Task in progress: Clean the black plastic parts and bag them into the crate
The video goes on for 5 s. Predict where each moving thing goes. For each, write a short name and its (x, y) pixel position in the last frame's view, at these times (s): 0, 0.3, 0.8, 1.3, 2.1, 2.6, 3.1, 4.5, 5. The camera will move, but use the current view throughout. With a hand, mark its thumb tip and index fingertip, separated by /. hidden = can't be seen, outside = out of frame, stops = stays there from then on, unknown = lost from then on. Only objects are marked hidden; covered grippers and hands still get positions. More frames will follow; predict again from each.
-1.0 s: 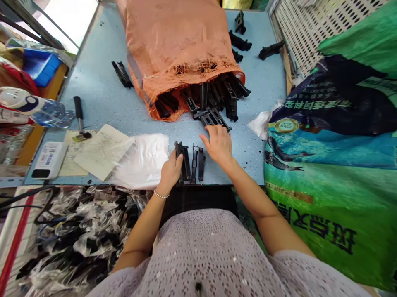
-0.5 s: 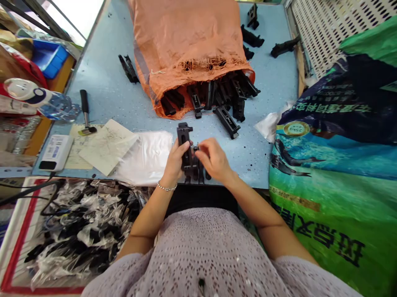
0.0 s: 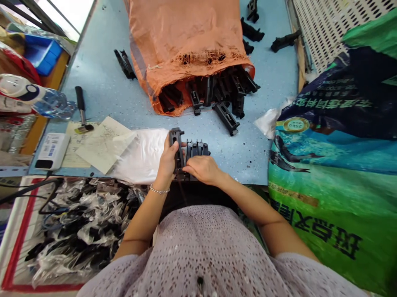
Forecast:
black plastic part: (195, 98) (195, 98) (195, 98) (195, 98) (183, 149) (166, 161) (182, 188) (161, 129) (151, 131)
black plastic part: (226, 117) (225, 115) (197, 159) (172, 155) (188, 152) (197, 151) stops
black plastic part: (177, 151) (186, 156) (208, 155) stops
black plastic part: (192, 151) (192, 151) (192, 151) (192, 151) (192, 151) (213, 152) (225, 153) stops
left hand: (175, 141)/(173, 135) (187, 151)/(176, 138) (195, 150)/(196, 149) (174, 149)/(166, 137) (180, 141)/(183, 141) (167, 150)/(172, 152) (177, 164)/(187, 173) (149, 151)/(141, 151) (149, 150)/(138, 149)
right hand: (181, 166)/(187, 167) (223, 124)/(229, 113) (199, 133)/(200, 139) (191, 129)/(193, 133) (181, 131)/(185, 134) (198, 165)/(199, 164) (198, 169)/(186, 163) (161, 139)/(160, 143) (154, 140)/(154, 146)

